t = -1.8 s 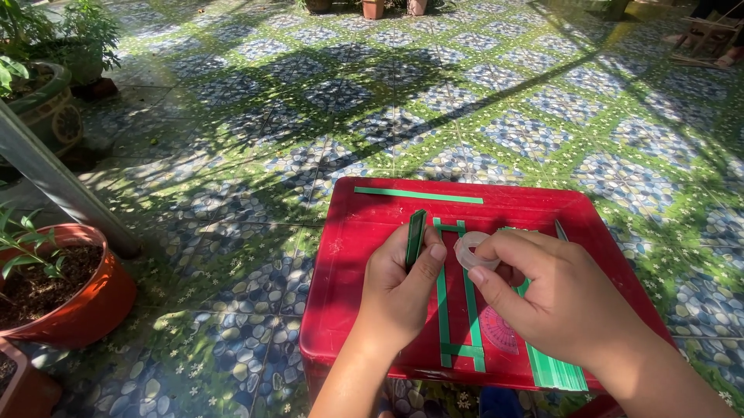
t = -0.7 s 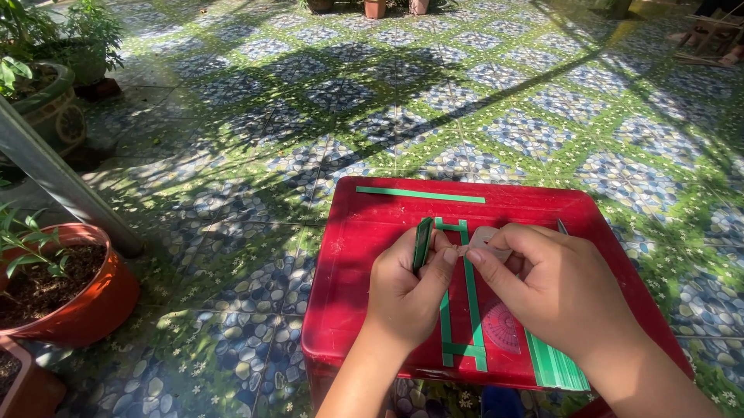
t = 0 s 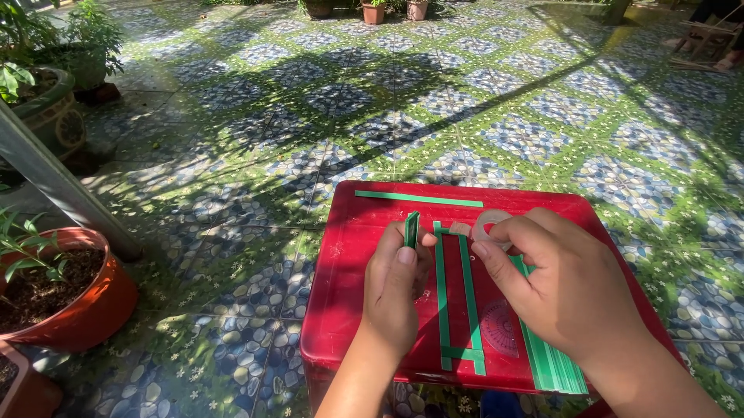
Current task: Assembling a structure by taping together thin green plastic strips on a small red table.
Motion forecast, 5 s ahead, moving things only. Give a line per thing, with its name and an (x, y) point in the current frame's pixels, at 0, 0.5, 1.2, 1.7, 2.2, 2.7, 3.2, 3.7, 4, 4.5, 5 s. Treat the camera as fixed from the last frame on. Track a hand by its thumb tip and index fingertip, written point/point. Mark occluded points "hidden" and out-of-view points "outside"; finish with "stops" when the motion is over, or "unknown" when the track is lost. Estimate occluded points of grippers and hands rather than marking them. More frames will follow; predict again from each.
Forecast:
thin bundle of green plastic strips: (410, 233) (417, 238) (421, 235) (423, 234) (431, 238) (433, 238) (435, 239) (441, 239) (441, 237) (444, 237) (436, 234)
small roll of clear tape: (491, 229) (459, 245) (449, 238) (448, 246) (454, 244) (459, 242) (462, 241) (467, 243) (466, 245) (464, 244) (458, 242)
left hand: (407, 247)/(434, 248) (415, 259)/(442, 254) (415, 251)/(441, 263) (416, 252)/(443, 261) (422, 250)/(451, 256) (423, 253)/(452, 252) (423, 255)/(447, 262) (430, 256)/(447, 263) (425, 255)/(438, 274) (431, 247)/(442, 275) (425, 245)/(427, 280)
right hand: (482, 248)/(487, 242) (455, 269)/(469, 272) (440, 256)/(450, 260) (443, 269)/(451, 267) (444, 263)/(448, 269) (445, 253)/(464, 268) (447, 251)/(462, 265) (445, 253)/(471, 269) (444, 253)/(469, 276) (454, 254)/(471, 271) (457, 261)/(454, 258)

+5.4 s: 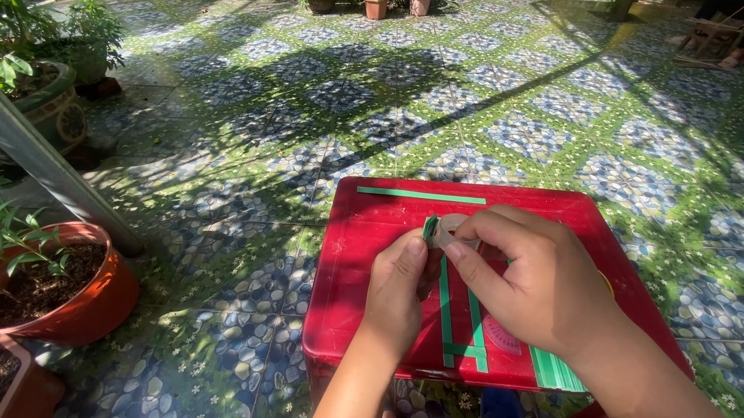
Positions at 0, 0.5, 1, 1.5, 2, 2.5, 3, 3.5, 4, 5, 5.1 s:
thin bundle of green plastic strips: (429, 229) (442, 242) (472, 253) (404, 296) (405, 290) (439, 230) (449, 239) (460, 246) (399, 300) (451, 239) (452, 242)
small roll of clear tape: (455, 232) (452, 221) (455, 233) (446, 235) (449, 241) (459, 248) (472, 248) (457, 231) (453, 244) (469, 249) (470, 247)
left hand: (417, 240)/(440, 266) (428, 248)/(444, 281) (461, 259)/(443, 299) (453, 262)/(469, 267) (448, 252)/(473, 247) (424, 237)/(436, 273) (434, 245)/(442, 282) (444, 252)/(452, 289) (447, 254)/(465, 268) (437, 245)/(441, 281) (438, 248)/(441, 281)
right hand: (455, 247)/(452, 250) (464, 242)/(459, 241) (492, 240)/(451, 230) (464, 246)/(436, 230) (459, 255)/(449, 264) (473, 265)/(455, 259) (489, 253)/(463, 258) (498, 236)/(451, 227) (474, 256)/(435, 256) (482, 252)/(455, 249) (482, 249)/(455, 242)

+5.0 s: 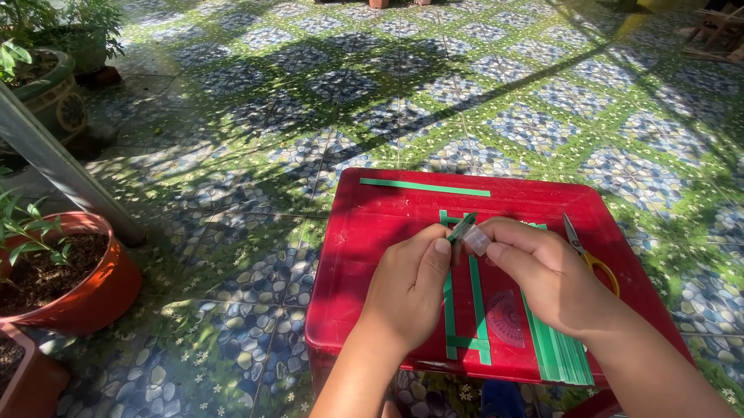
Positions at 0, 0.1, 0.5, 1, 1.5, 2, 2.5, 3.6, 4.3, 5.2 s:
thin bundle of green plastic strips: (459, 230) (460, 233) (396, 296) (454, 228) (456, 234) (449, 246) (441, 264) (417, 273) (449, 256) (491, 282)
small roll of clear tape: (475, 240) (476, 239) (460, 232) (468, 249) (478, 246) (475, 239) (474, 238) (478, 235) (474, 257) (495, 287)
left hand: (445, 236)/(448, 272) (446, 239)/(448, 272) (459, 252)/(455, 277) (439, 236)/(438, 272) (441, 236)/(448, 276) (443, 238)/(453, 274) (443, 243)/(459, 276) (446, 256)/(459, 262) (460, 264)/(457, 282) (487, 280)/(478, 316)
right hand: (489, 243)/(461, 240) (489, 241)/(461, 234) (487, 231)/(458, 237) (483, 266)/(463, 267) (488, 252)/(471, 257) (486, 247)/(470, 247) (484, 245)/(468, 242) (493, 265)/(491, 227) (634, 265)/(639, 264) (514, 284)/(492, 303)

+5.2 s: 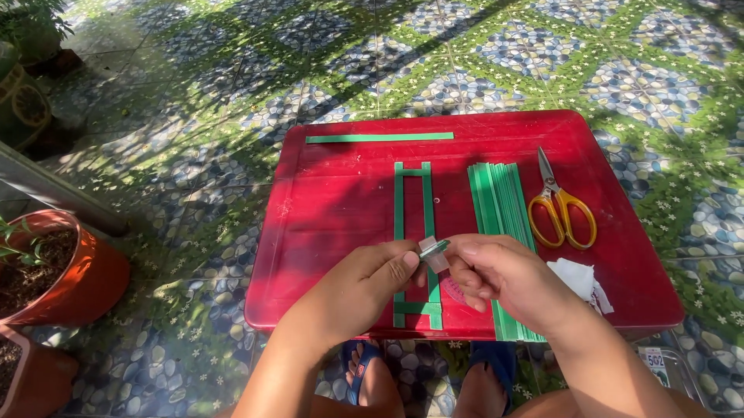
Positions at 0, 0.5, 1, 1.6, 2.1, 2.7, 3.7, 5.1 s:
thin bundle of green plastic strips: (430, 251) (348, 306) (352, 325) (423, 249) (439, 273) (341, 329) (414, 247) (415, 245)
left hand: (417, 251)/(413, 291) (427, 268)/(413, 301) (423, 257)/(414, 294) (412, 251)/(404, 289) (423, 262)/(423, 308) (435, 285)/(420, 324) (415, 253)/(416, 282) (407, 248)/(418, 274)
right hand: (461, 249)/(438, 273) (449, 255)/(424, 257) (444, 271)/(429, 270) (449, 282)/(435, 278) (445, 281)/(426, 277) (448, 281)/(428, 277) (447, 287)/(424, 267) (457, 273)/(446, 242)

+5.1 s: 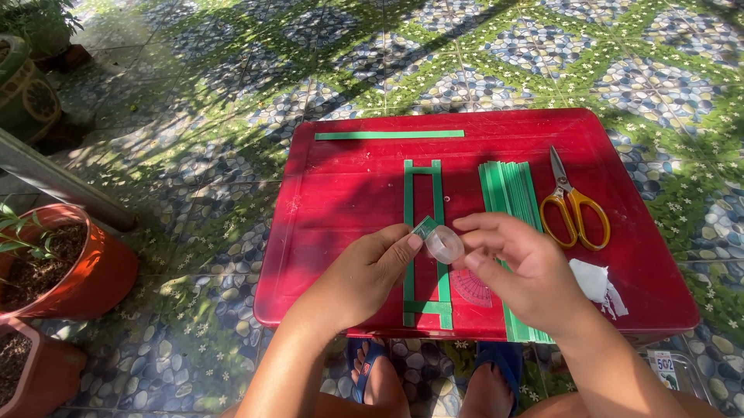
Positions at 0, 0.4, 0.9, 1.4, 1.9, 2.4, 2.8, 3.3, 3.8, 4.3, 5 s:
thin bundle of green plastic strips: (422, 230) (408, 245) (395, 245) (384, 258) (330, 298) (325, 298) (325, 300) (327, 302) (388, 258) (392, 267) (419, 303)
small roll of clear tape: (444, 245) (434, 253) (431, 242) (421, 264) (421, 280) (421, 286) (422, 287) (426, 295) (422, 272) (449, 264) (489, 314)
yellow-handled scissors: (567, 199) (566, 200) (573, 203) (575, 202) (535, 265) (528, 271) (530, 270) (517, 274) (592, 203) (595, 212) (615, 221)
left hand: (414, 233)/(425, 260) (418, 251)/(400, 265) (424, 256)/(427, 236) (420, 272)/(420, 274) (419, 289)/(411, 284) (425, 294)/(403, 296) (422, 296)/(402, 297) (433, 298)/(412, 284) (428, 279)/(413, 292) (442, 271)/(441, 275) (475, 319)/(469, 320)
right hand: (466, 259)/(455, 226) (572, 215)/(603, 216) (563, 219)/(597, 216) (602, 222)/(603, 218) (567, 284)/(552, 265) (559, 287)/(551, 266) (565, 285)/(555, 265) (547, 288)/(539, 268) (580, 217)/(614, 233) (575, 200)/(590, 189) (460, 271)/(459, 267)

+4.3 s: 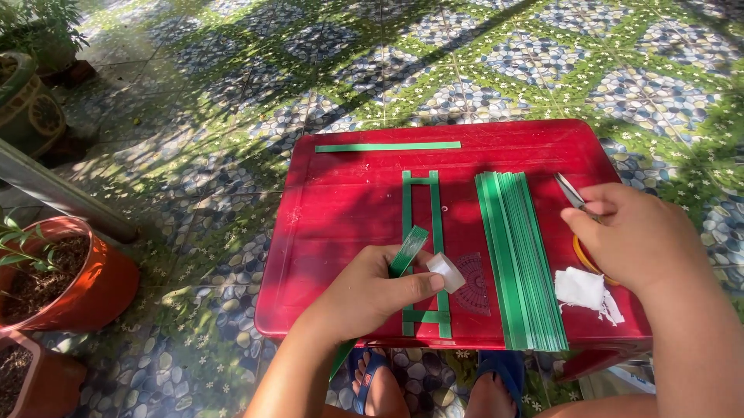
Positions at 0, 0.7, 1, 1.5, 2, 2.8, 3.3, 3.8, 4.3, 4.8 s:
thin bundle of green plastic strips: (389, 276) (417, 311) (431, 284) (398, 302) (362, 303) (376, 280) (403, 248) (392, 266) (361, 254) (358, 240)
small roll of clear tape: (445, 273) (484, 322) (475, 303) hidden hidden (445, 254) (489, 232) (492, 228) (482, 231) (473, 245)
yellow-handled scissors: (588, 221) (603, 230) stops
left hand: (438, 280)/(438, 284) (471, 328)/(465, 329) (477, 316)/(457, 320) (464, 310)/(461, 294) (446, 302)/(436, 271) (447, 276)/(435, 238) (411, 256)/(421, 246) (395, 266)/(443, 250) (282, 207)/(303, 193) (250, 205)/(250, 189)
right hand: (568, 209)/(583, 198) (456, 280)/(456, 276) (464, 281)/(457, 263) (457, 294)/(460, 285) (456, 291)/(457, 282) (469, 256)/(452, 258) (487, 253)/(465, 248) (487, 246)/(465, 246) (479, 250)/(463, 243) (465, 284)/(458, 262)

